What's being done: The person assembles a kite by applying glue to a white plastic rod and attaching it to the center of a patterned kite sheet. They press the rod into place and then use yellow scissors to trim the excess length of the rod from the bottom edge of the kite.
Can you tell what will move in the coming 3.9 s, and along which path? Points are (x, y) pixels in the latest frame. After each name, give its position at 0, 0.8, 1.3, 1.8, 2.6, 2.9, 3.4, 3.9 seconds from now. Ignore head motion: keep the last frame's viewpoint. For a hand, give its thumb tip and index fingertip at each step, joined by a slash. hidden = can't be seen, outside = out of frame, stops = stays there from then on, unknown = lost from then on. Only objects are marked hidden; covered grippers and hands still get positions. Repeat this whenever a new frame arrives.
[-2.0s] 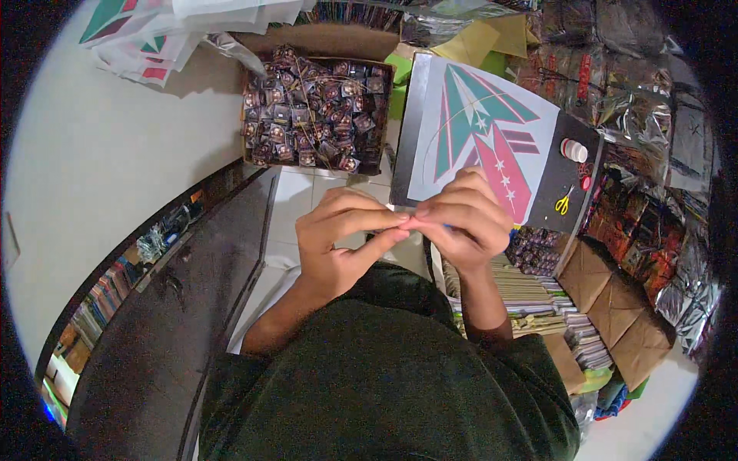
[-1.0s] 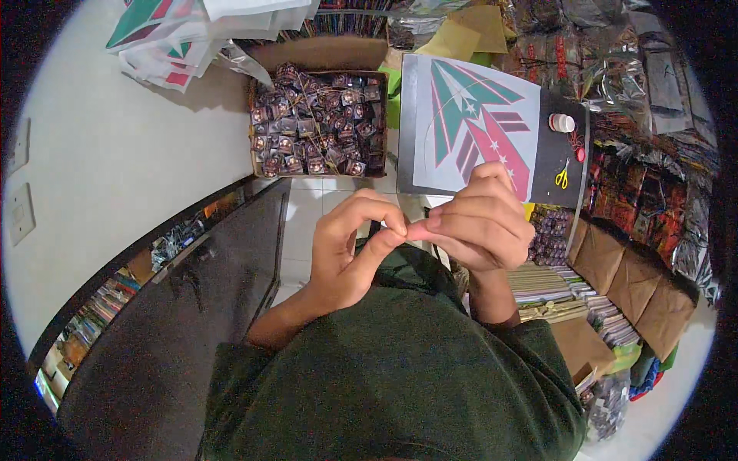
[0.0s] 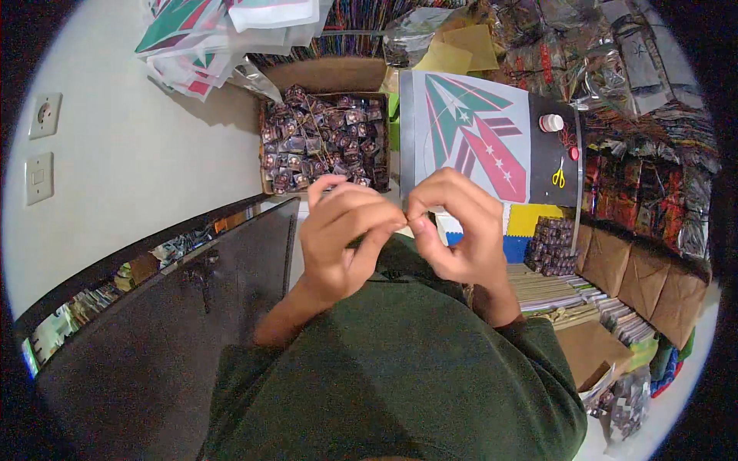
left hand: (397, 219)/(396, 215) (359, 212)/(365, 210) (384, 205)/(380, 201) (380, 199)/(382, 199) (381, 204)/(373, 194) (363, 193)/(355, 188) (395, 191)/(396, 204) (425, 200)/(417, 198)
right hand: (413, 219)/(417, 211) (394, 215)/(402, 210) (396, 203)/(406, 200) (423, 189)/(413, 202) (387, 203)/(392, 197) (379, 202)/(383, 196) (434, 207)/(436, 215) (516, 259)/(513, 267)

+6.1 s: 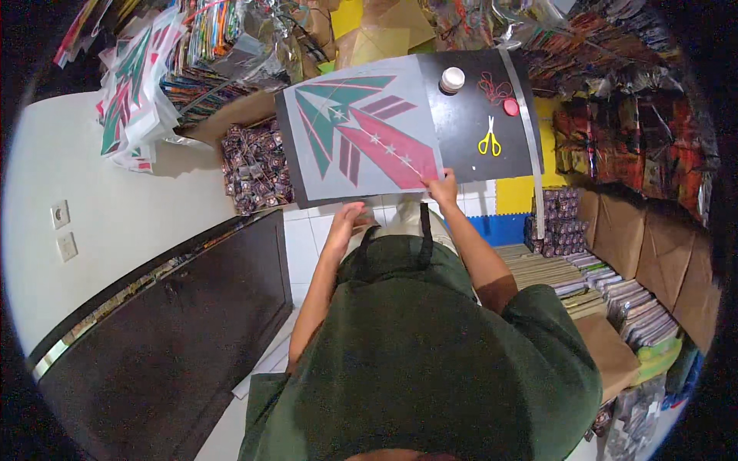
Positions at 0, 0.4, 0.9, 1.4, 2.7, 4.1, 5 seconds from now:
white kite with green and red pattern: (361, 127) (362, 127) (360, 127) (359, 127) (355, 129) (349, 137) (352, 139)
left hand: (358, 207)/(363, 204) (355, 206)/(360, 205) (354, 208)/(358, 206) (352, 208)/(357, 206) (300, 169)/(310, 179) (298, 147)/(302, 149) (302, 143)/(306, 146)
right hand: (424, 178)/(439, 171) (426, 176)/(439, 169) (423, 175)/(436, 170) (423, 177)/(435, 172) (426, 179)/(431, 183) (409, 194)/(417, 192) (407, 199)/(434, 189)

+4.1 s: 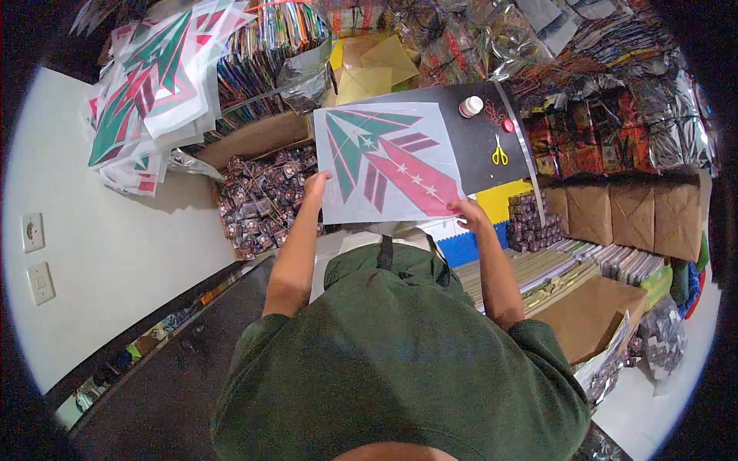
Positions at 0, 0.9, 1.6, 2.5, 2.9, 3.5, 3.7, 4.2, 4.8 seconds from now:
yellow scissors: hidden hidden hidden (490, 154) (489, 156) (480, 167) (486, 156) (481, 181) (484, 208)
left hand: (328, 174)/(328, 177) (330, 170)/(329, 175) (333, 202)/(334, 202) (345, 216)/(341, 219) (347, 214)/(344, 218) (344, 210)/(343, 217) (338, 208)/(338, 215) (335, 210)/(333, 212) (332, 214)/(323, 215)
right hand: (449, 205)/(451, 203) (448, 210)/(460, 201) (446, 197)/(453, 182) (492, 160)/(500, 156) (492, 164)/(498, 160) (480, 166)/(479, 164) (483, 158)/(481, 157) (477, 183)/(474, 180) (478, 208)/(475, 206)

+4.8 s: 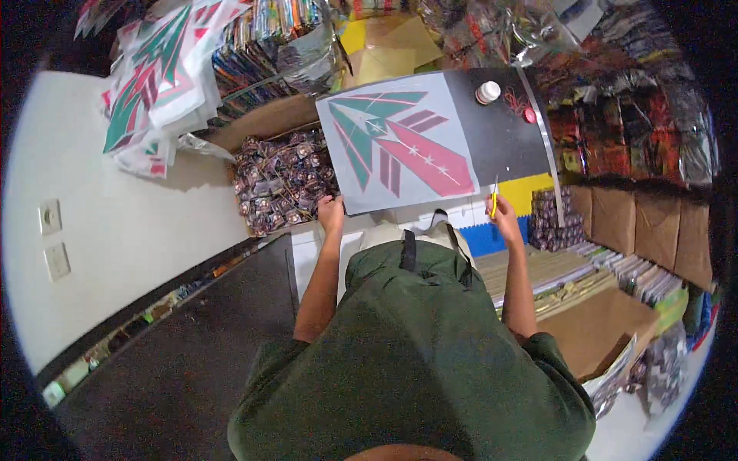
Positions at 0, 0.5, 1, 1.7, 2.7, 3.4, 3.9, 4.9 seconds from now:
yellow scissors: (495, 201) (485, 210) (477, 222) (470, 230) (461, 223) (459, 219) stops
left hand: (339, 196)/(330, 197) (394, 210)/(399, 213) (440, 188)/(440, 193) (444, 194)/(439, 196) (448, 200)/(444, 200) (453, 203)/(449, 202) stops
right hand: (487, 201)/(484, 198) (483, 214)/(479, 211) (472, 222)/(469, 227) (466, 232)/(463, 230) (458, 225)/(452, 225) stops

